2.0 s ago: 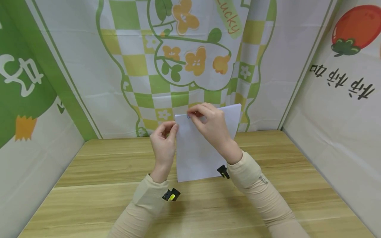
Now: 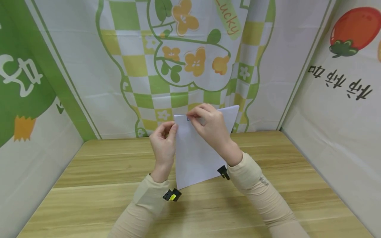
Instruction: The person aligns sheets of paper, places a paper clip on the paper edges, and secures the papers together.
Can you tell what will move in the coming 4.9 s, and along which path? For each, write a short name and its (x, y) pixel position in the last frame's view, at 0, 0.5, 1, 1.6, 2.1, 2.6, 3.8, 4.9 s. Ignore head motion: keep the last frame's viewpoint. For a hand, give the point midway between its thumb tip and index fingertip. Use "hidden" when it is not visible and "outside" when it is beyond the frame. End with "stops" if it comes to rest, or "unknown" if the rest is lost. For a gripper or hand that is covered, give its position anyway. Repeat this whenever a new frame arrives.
right hand: (184, 116) (184, 117) (187, 116) (201, 115) (213, 113) (222, 112) (227, 124) (222, 142)

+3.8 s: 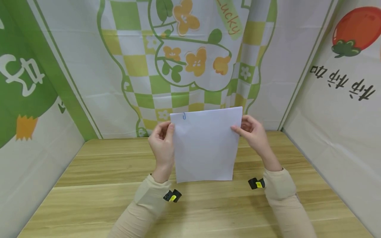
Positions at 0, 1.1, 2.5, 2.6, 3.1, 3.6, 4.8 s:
stack of white paper sheets: (205, 145) (205, 145) (205, 148) (205, 150) (206, 152) (205, 156) (204, 164)
blue paper clip: (184, 116) (184, 115) (184, 111) (184, 111) (185, 113) (185, 116) (186, 127)
left hand: (168, 124) (168, 124) (171, 124) (171, 124) (173, 124) (174, 126) (174, 136)
right hand: (228, 124) (222, 143) (221, 142) (221, 142) (221, 143) (220, 145) (218, 150)

